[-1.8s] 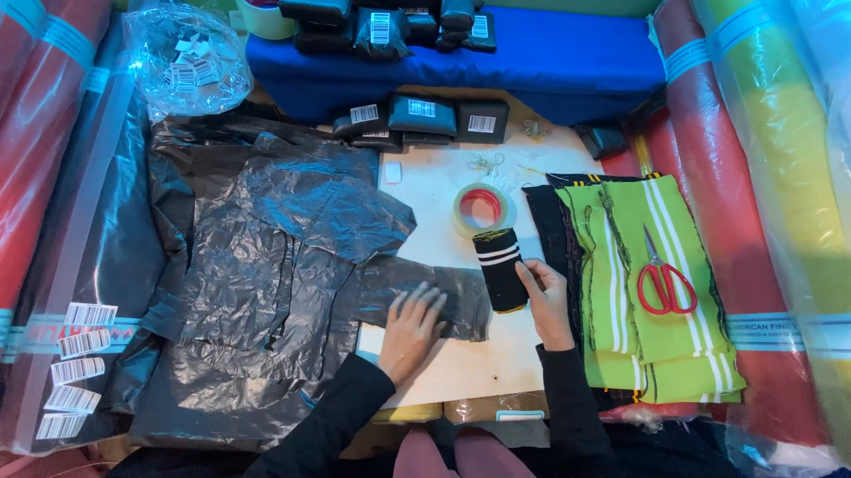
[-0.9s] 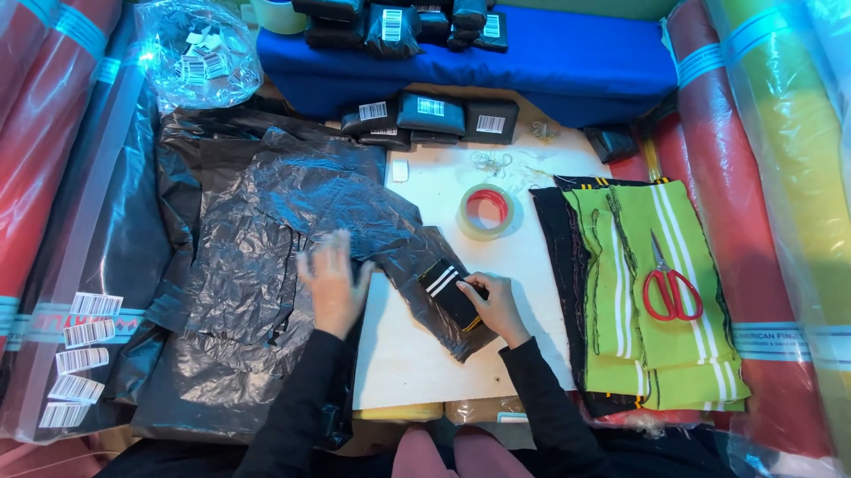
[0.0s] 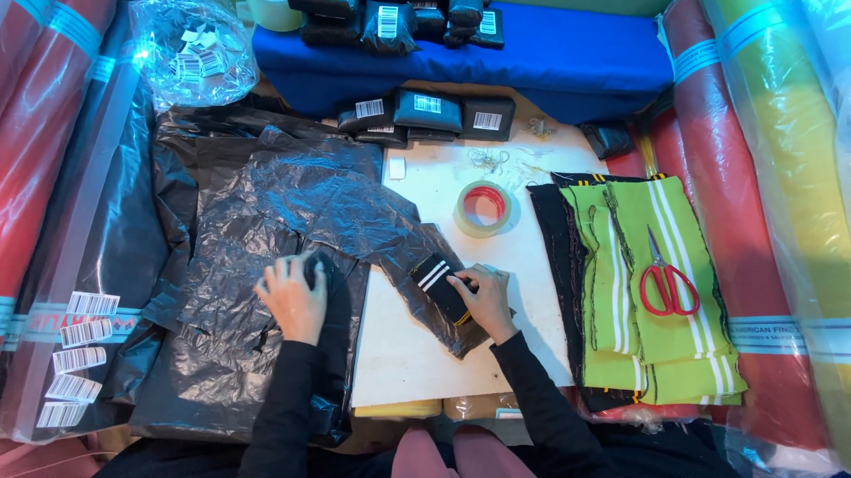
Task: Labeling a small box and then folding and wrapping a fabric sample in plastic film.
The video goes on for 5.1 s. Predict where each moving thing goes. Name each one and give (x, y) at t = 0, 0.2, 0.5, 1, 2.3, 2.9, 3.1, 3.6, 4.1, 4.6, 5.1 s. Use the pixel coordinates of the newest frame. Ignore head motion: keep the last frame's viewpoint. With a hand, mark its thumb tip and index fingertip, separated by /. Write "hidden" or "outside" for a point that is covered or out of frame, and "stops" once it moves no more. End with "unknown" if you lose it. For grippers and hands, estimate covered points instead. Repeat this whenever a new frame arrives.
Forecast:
folded black fabric sample with white stripes: (444, 289) (444, 291) (445, 291) (449, 289) (463, 287) stops
crinkled black plastic sheet: hidden hidden (301, 280) (342, 262) (376, 289) (376, 289) (376, 289) (381, 292) (358, 297) stops
left hand: (320, 270)/(306, 263) (330, 268)/(311, 261) (289, 265)/(259, 254) (375, 296)/(369, 295) (295, 265)/(267, 245) (304, 278)/(276, 245) (280, 266)/(275, 256) (397, 315)/(401, 282) (359, 276)/(354, 249) (273, 275)/(269, 265) (293, 260)/(289, 245)
right hand: (450, 276)/(454, 278) (450, 274)/(453, 275) (452, 277)/(455, 279) (457, 275)/(457, 278) (475, 275)/(472, 282) stops

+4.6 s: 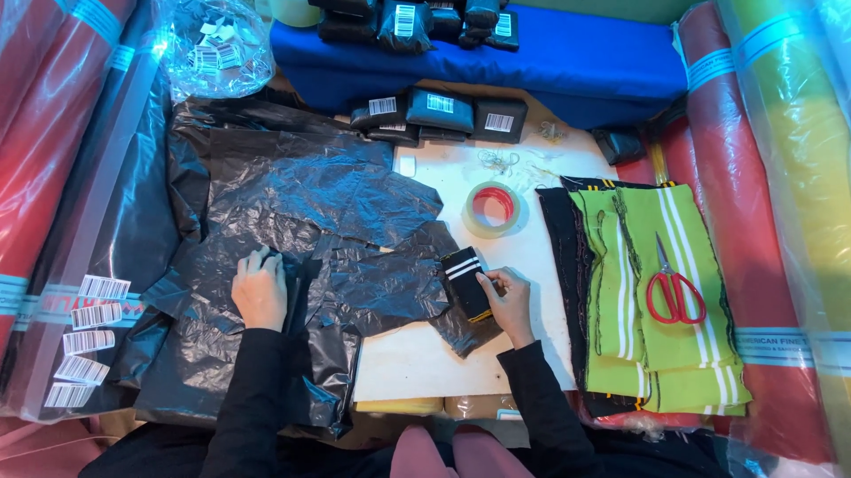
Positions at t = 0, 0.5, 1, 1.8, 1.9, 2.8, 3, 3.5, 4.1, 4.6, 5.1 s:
folded black fabric sample with white stripes: (471, 284) (471, 284) (504, 266) (426, 299) (426, 303) (429, 302) stops
wide black plastic film sheet: (247, 266) (259, 259) (411, 292) (420, 310) (421, 311) (421, 312) (434, 310) stops
left hand: (282, 266)/(278, 257) (303, 252)/(299, 237) (450, 326)/(449, 294) (381, 296)/(360, 281) (381, 296)/(363, 289) (388, 294)/(381, 312) (410, 296)/(416, 303) (432, 312)/(432, 288) (438, 315)/(437, 290) (438, 317)/(437, 289) (427, 316)/(384, 278)
right hand: (483, 273)/(480, 278) (482, 273)/(480, 279) (522, 261)/(514, 265) (437, 285)/(440, 291) stops

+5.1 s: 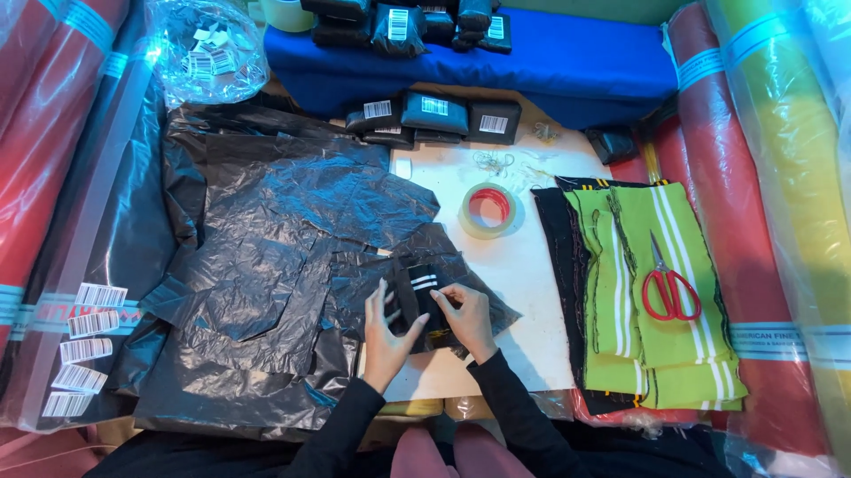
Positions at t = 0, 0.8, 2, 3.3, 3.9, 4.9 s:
folded black fabric sample with white stripes: (429, 300) (476, 244) (422, 301) (440, 291) (447, 286) (450, 276)
left hand: (424, 316)/(381, 279) (397, 265)/(408, 225) (423, 303)/(415, 297) (421, 315)/(418, 315) (427, 303)/(422, 303) (434, 298)/(428, 288)
right hand: (437, 288)/(435, 296) (490, 237)/(495, 237) (434, 287)/(428, 290) (448, 302)/(452, 298) (454, 302)/(450, 304) (452, 292)/(453, 287)

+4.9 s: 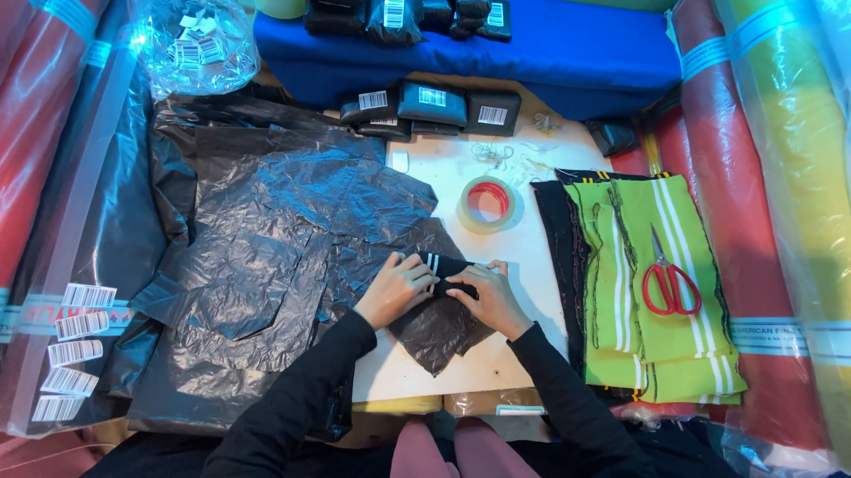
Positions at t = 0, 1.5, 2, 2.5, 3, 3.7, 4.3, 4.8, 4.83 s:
folded black fabric sample with white stripes: (447, 272) (437, 267) (431, 274) (425, 283) (429, 280) (418, 288) stops
left hand: (431, 295)/(425, 285) (431, 315)/(406, 270) (428, 321)/(414, 284) (426, 267)/(434, 254) (447, 266)/(438, 255) (411, 263)/(404, 254) (394, 293)/(389, 281) (409, 298)/(398, 279) (413, 301)/(399, 279)
right hand: (449, 288)/(450, 283) (438, 280)/(438, 258) (430, 286)/(436, 268) (426, 301)/(427, 285) (424, 309)/(438, 284) (420, 302)/(423, 288) (423, 292)/(432, 286) stops

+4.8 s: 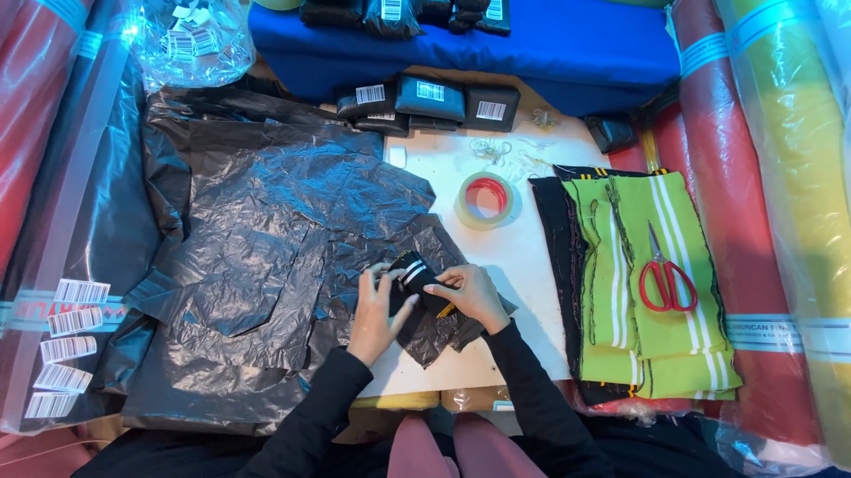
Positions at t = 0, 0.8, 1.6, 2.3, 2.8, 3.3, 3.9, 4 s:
left hand: (414, 296)/(400, 274) (442, 309)/(418, 274) (439, 314)/(416, 277) (409, 283)/(425, 264) (409, 281)/(408, 270) (429, 286)/(431, 277) stops
right hand: (428, 285)/(436, 278) (428, 289)/(436, 281) (427, 284)/(422, 275) (429, 287)/(419, 276) (432, 284)/(426, 279) (436, 286)/(437, 277) (454, 282)/(457, 279) (455, 283)/(456, 280)

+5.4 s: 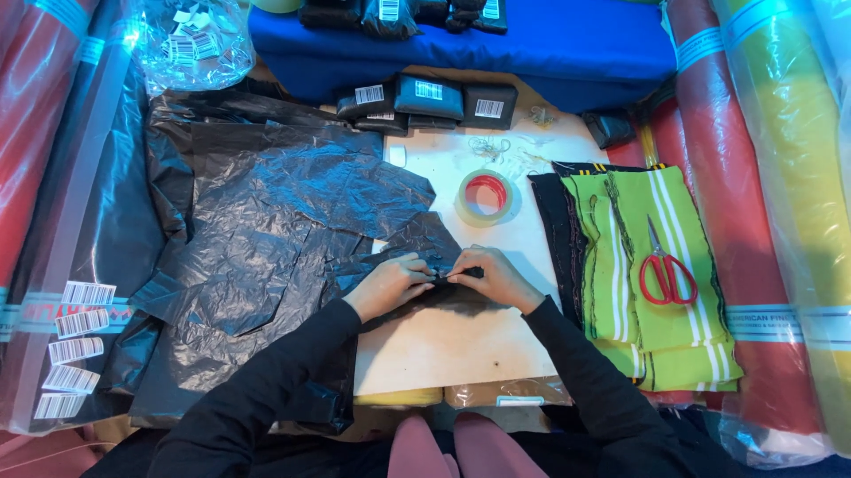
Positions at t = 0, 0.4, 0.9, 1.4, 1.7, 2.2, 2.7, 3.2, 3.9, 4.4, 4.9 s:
left hand: (433, 284)/(426, 283) (425, 277)/(441, 261) (420, 287)/(435, 252) (419, 271)/(427, 257) (415, 282)/(424, 257) (389, 270)/(397, 256) (424, 266)/(421, 261) (427, 254)/(420, 260) (427, 272)/(416, 270) (426, 285)/(424, 280) (424, 276)/(418, 279)
right hand: (449, 276)/(452, 279) (450, 270)/(449, 271) (447, 267)/(451, 272) (442, 266)/(451, 270) (441, 266)/(450, 270) (441, 264)/(451, 273) (440, 264)/(451, 271) (452, 250)/(463, 264) (457, 259)/(465, 272) (442, 295)/(446, 278) (445, 274)/(453, 278)

